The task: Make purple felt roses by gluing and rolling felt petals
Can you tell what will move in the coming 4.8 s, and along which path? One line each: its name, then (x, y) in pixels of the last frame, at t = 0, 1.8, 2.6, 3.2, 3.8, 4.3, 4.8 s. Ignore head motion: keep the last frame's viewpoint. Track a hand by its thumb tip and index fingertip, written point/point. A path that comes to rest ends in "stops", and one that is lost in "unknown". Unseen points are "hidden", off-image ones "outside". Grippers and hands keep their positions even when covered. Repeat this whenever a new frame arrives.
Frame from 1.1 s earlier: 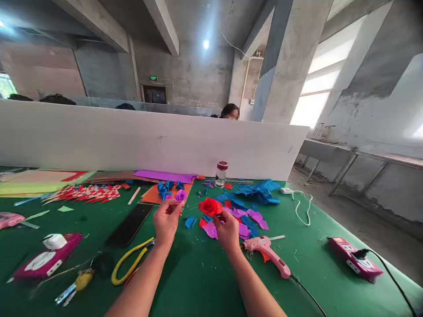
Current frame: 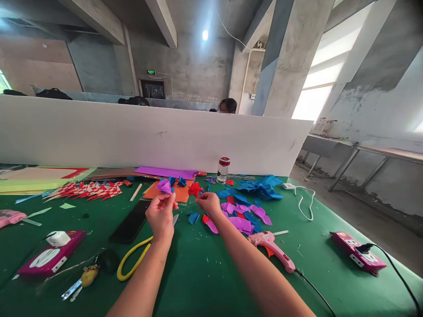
red felt rose: (195, 189) (183, 189) stops
purple felt rose: (165, 187) (197, 194) (197, 194) (196, 194) (196, 193) (197, 194) (199, 195)
left hand: (176, 194)/(172, 197) (201, 205)/(196, 207) stops
right hand: (197, 201)/(196, 201) (233, 215)/(232, 212) (240, 207)/(241, 209) (245, 215)/(246, 216) (249, 219)/(246, 213) (243, 222)/(242, 224) (244, 214)/(244, 217)

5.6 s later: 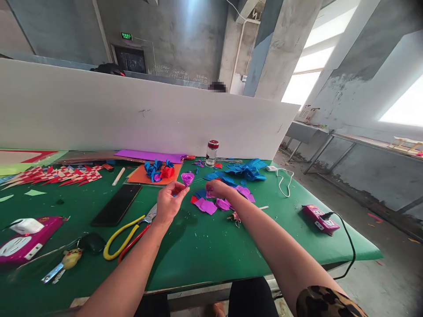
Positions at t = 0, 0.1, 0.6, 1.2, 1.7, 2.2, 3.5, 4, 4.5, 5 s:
purple felt rose: (188, 178) (188, 179) (198, 183) (188, 203) (199, 209) (199, 209) (203, 211) (203, 210) (175, 190) (179, 193)
purple felt petal: hidden hidden (218, 190) (212, 214) (209, 225) (208, 225) (208, 228) (208, 228) (205, 213) (205, 215)
pink hot glue gun: (236, 216) (236, 216) (236, 216) (236, 216) (236, 216) (251, 217) (237, 228) (236, 226) (253, 214) (255, 219)
left hand: (189, 188)/(184, 191) (190, 188)/(185, 191) (200, 195)/(197, 198) (210, 212)/(210, 211) (207, 218)/(205, 223) (203, 219)/(202, 222) (202, 221)/(199, 223) (204, 221)/(201, 223) (202, 208)/(200, 209) (204, 211)/(202, 213)
right hand: (210, 195)/(206, 193) (210, 193)/(208, 192) (220, 197)/(219, 195) (213, 215)/(214, 215) (262, 219)/(264, 221) (262, 225)/(269, 232) (242, 243)/(237, 235) (240, 240)/(239, 239) (257, 222)/(259, 227) (225, 215)/(225, 212)

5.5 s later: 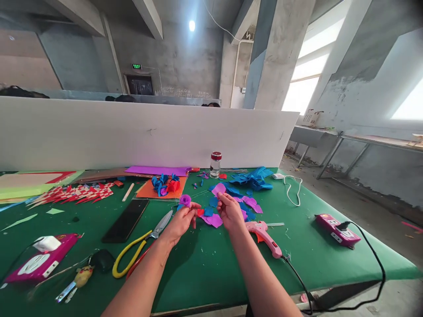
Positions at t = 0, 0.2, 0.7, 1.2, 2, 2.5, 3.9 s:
purple felt rose: (185, 202) (186, 195) (186, 198) (190, 195) (196, 198) (199, 201) (203, 202)
purple felt petal: (219, 189) (212, 195) (211, 194) (210, 194) (205, 196) stops
right hand: (218, 195)/(222, 198) (211, 196)/(215, 201) (212, 197)/(212, 201) (210, 199)/(210, 203) (206, 200)/(205, 206) stops

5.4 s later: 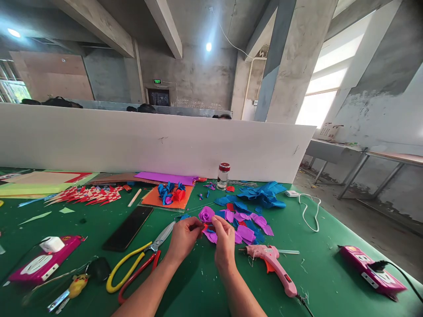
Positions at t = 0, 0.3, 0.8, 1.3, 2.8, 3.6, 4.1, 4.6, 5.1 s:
purple felt rose: (206, 215) (206, 215) (191, 197) (187, 200) (209, 243) hidden hidden hidden hidden
purple felt petal: (210, 211) (210, 211) (207, 215) (205, 220) (213, 258) stops
pink hot glue gun: (272, 262) (272, 262) (272, 262) (272, 262) (273, 256) (243, 255) (235, 254) stops
left hand: (201, 227)/(205, 230) (202, 228)/(205, 231) (196, 212)/(192, 216) (202, 216)/(200, 217) (212, 254)/(209, 252) stops
right hand: (213, 217)/(208, 222) (213, 216)/(206, 222) (214, 215)/(210, 225) (211, 218)/(208, 231) (284, 264)/(288, 274) (248, 268)/(250, 266) (242, 267)/(244, 267) (243, 268)/(242, 267) (242, 268)/(239, 258)

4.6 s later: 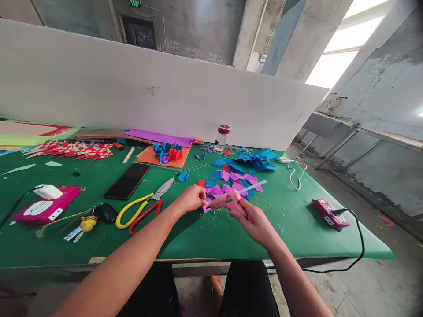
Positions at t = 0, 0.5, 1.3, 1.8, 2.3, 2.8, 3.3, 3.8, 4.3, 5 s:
purple felt rose: hidden hidden hidden hidden hidden hidden (205, 173) (208, 177) (194, 155) (198, 157)
purple felt petal: (207, 206) (207, 206) (207, 206) (208, 206) (208, 206) (209, 203) (208, 195) (207, 196) (213, 145) (220, 160)
pink hot glue gun: (229, 201) (229, 201) (229, 201) (231, 201) (234, 201) (250, 201) (269, 207) (274, 210) stops
left hand: (206, 204)/(203, 204) (206, 204)/(204, 204) (206, 204)/(204, 204) (207, 204)/(204, 204) (207, 204)/(203, 203) (212, 203)/(204, 200) (211, 194)/(199, 189) (212, 195)/(202, 195) (192, 162)/(193, 168) (198, 168)/(193, 172)
right hand: (234, 212)/(234, 212) (234, 212)/(231, 205) (234, 211)/(232, 206) (236, 210)/(233, 200) (238, 210)/(235, 204) (253, 206)/(252, 207) (271, 211)/(272, 218) (215, 195)/(213, 196) (221, 148)/(219, 151) (226, 163)/(222, 168)

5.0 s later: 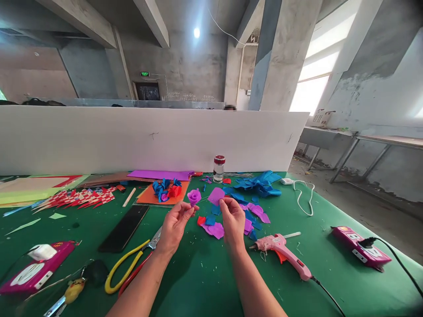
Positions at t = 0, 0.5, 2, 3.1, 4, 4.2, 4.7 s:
purple felt rose: (194, 196) (189, 196) (195, 203) (197, 202) stops
purple felt petal: (216, 196) (214, 199) (208, 199) (206, 200) stops
left hand: (194, 209)/(191, 213) (194, 210)/(189, 210) (201, 214)/(196, 215) stops
right hand: (222, 200)/(220, 205) (220, 201)/(218, 206) (213, 203)/(211, 208) (210, 204)/(208, 208) (209, 205)/(207, 209) stops

